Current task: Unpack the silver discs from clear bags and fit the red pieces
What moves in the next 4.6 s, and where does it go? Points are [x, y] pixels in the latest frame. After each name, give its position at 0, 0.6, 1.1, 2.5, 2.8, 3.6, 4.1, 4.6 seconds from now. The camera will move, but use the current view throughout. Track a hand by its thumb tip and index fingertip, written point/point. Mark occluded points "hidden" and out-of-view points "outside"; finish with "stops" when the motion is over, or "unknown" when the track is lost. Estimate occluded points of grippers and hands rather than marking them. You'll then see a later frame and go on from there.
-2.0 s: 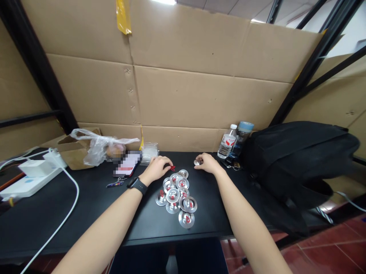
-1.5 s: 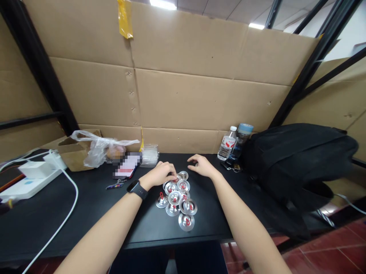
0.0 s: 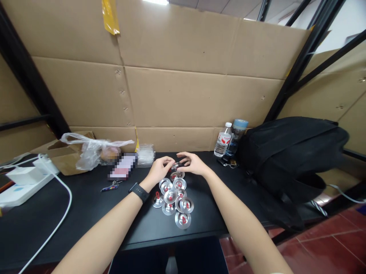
silver disc: [177, 164] [175, 163] [197, 162] [198, 163] hidden hidden hidden hidden
silver disc: hidden hidden [176, 178] [174, 167] [176, 165] [174, 162] [193, 159] [199, 164]
left hand: [175, 162]/[175, 164] [171, 160]/[172, 162] [166, 164]/[167, 166] [171, 165]/[173, 166] [173, 164]/[175, 164] [174, 163]/[174, 162] [166, 165]/[168, 166] [176, 176]/[179, 177]
right hand: [179, 171]/[177, 156] [174, 172]/[172, 160] [197, 165]/[197, 159] [201, 168]/[197, 161] [177, 173]/[175, 162] [175, 157]/[172, 164] [191, 163]/[191, 158] [198, 168]/[197, 164]

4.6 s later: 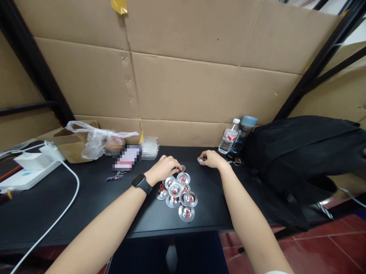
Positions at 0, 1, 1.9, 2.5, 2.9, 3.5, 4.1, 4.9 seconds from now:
silver disc: [181, 169] [181, 161] [201, 158] hidden hidden hidden hidden hidden
silver disc: [184, 179] [184, 179] [184, 179] [185, 176] [181, 157] [189, 156] [200, 159] hidden
silver disc: hidden hidden hidden hidden [185, 176] [185, 176] [185, 177] [177, 171]
left hand: [180, 170]/[182, 172] [179, 164]/[180, 165] [169, 160]/[172, 160] [185, 175]/[185, 177] [179, 158]/[181, 158] [173, 157]/[174, 158] [182, 174]/[186, 173] [179, 159]/[181, 161]
right hand: [201, 163]/[201, 159] [179, 171]/[176, 157] [199, 160]/[201, 156] [192, 162]/[190, 154] [180, 165]/[177, 156] [189, 163]/[185, 149] [199, 163]/[196, 156] [183, 169]/[178, 153]

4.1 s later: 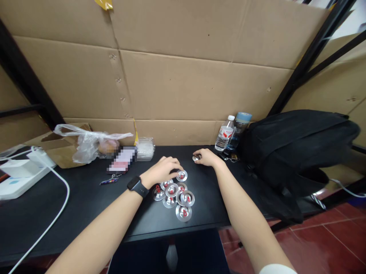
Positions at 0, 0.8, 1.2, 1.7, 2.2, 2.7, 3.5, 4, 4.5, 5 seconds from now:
silver disc: [181, 176] [173, 171] [174, 172] [176, 153] [197, 158] [198, 159] [194, 159] hidden hidden hidden
silver disc: [167, 182] [167, 182] [167, 182] [167, 182] [167, 182] [168, 181] [166, 156] [174, 154] [193, 157] hidden
left hand: [179, 173]/[183, 172] [175, 159]/[177, 160] [172, 173]/[175, 175] [171, 155]/[171, 155] [169, 167]/[170, 167] [166, 183]/[170, 185] [167, 158]/[170, 158] [174, 154]/[173, 153] [168, 162]/[170, 163] [161, 175]/[163, 178]
right hand: [196, 162]/[192, 155] [179, 168]/[174, 152] [186, 169]/[180, 165] [175, 159]/[175, 150] [196, 161]/[196, 155] [199, 163]/[198, 157] [197, 164]/[195, 159] [171, 162]/[171, 151] [191, 162]/[191, 153] [187, 161]/[186, 155]

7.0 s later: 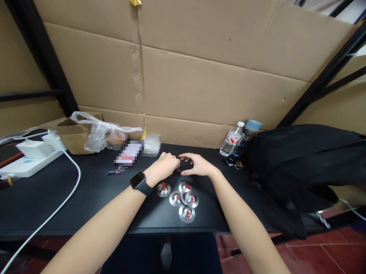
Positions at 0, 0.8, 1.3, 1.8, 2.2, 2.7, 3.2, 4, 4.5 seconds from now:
silver disc: [183, 163] [197, 158] hidden hidden hidden hidden hidden hidden hidden
silver disc: [185, 188] [185, 188] [185, 189] [186, 167] [187, 164] [186, 162] [184, 149] [197, 156] [197, 161]
small red piece: [186, 187] [186, 187] [186, 176] [185, 166] [185, 162] [183, 161] [186, 147] [175, 161] hidden
left hand: [175, 166]/[176, 170] [177, 164]/[180, 164] [186, 187]/[190, 188] [187, 166]/[188, 167] [185, 162]/[188, 162] [184, 160]/[187, 160] [177, 153]/[178, 152] [174, 160]/[175, 161] [164, 189]/[167, 183]
right hand: [183, 175]/[179, 157] [194, 164]/[196, 157] [191, 165]/[190, 159] [189, 175]/[183, 168] [184, 171]/[181, 167] [184, 170]/[180, 161] [186, 152]/[184, 145] [195, 160]/[194, 153] [197, 166]/[196, 160]

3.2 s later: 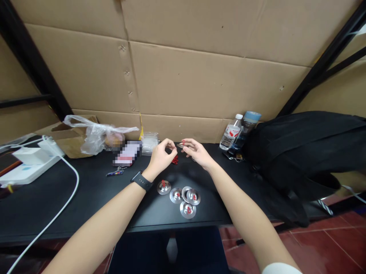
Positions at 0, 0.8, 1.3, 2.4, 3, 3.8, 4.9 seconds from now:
silver disc: [182, 145] [196, 152] [197, 157] hidden hidden hidden hidden
silver disc: [164, 187] [164, 187] [164, 187] [180, 153] [197, 156] hidden hidden
silver disc: [176, 195] [176, 195] [176, 195] [176, 195] [176, 195] [177, 187] [191, 149]
small red piece: [164, 183] [164, 183] [163, 183] [177, 154] [176, 160] hidden hidden
small red piece: [184, 143] [174, 159] hidden hidden hidden hidden hidden
small red piece: [178, 196] [178, 196] [178, 196] [178, 196] [178, 196] [179, 185] [176, 156]
left hand: [175, 150]/[176, 149] [173, 158]/[174, 158] [163, 187]/[167, 181] [179, 154]/[179, 154] [176, 160]/[177, 160] [181, 187]/[181, 186] [175, 157]/[177, 157]
right hand: [183, 149]/[182, 142] [194, 156]/[194, 149] [196, 162]/[195, 156] [177, 161]/[174, 150] [198, 160]/[196, 153] [190, 159]/[187, 153] [188, 153]/[188, 146]

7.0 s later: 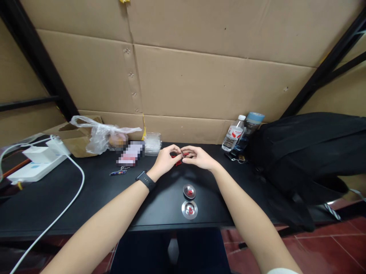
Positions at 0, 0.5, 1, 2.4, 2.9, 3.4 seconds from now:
silver disc: [185, 154] [199, 153] [199, 157] hidden hidden hidden
silver disc: [189, 192] [189, 192] [191, 192] [199, 151] [199, 157] hidden
silver disc: [190, 209] [190, 209] [190, 209] [190, 209] [190, 209] [190, 181]
small red piece: [182, 154] [178, 161] hidden hidden hidden hidden
small red piece: [190, 193] [190, 193] [191, 192] [176, 157] hidden hidden
small red piece: [191, 211] [191, 211] [191, 211] [191, 211] [191, 211] [190, 180]
left hand: [182, 156]/[181, 154] [176, 160]/[177, 161] [192, 193]/[193, 194] [174, 160]/[177, 160] [186, 209]/[199, 198] [194, 181]/[195, 183]
right hand: [184, 161]/[180, 152] [198, 158]/[197, 151] [197, 162]/[197, 156] [194, 157]/[195, 150] [198, 164]/[196, 156] [196, 161]/[192, 154]

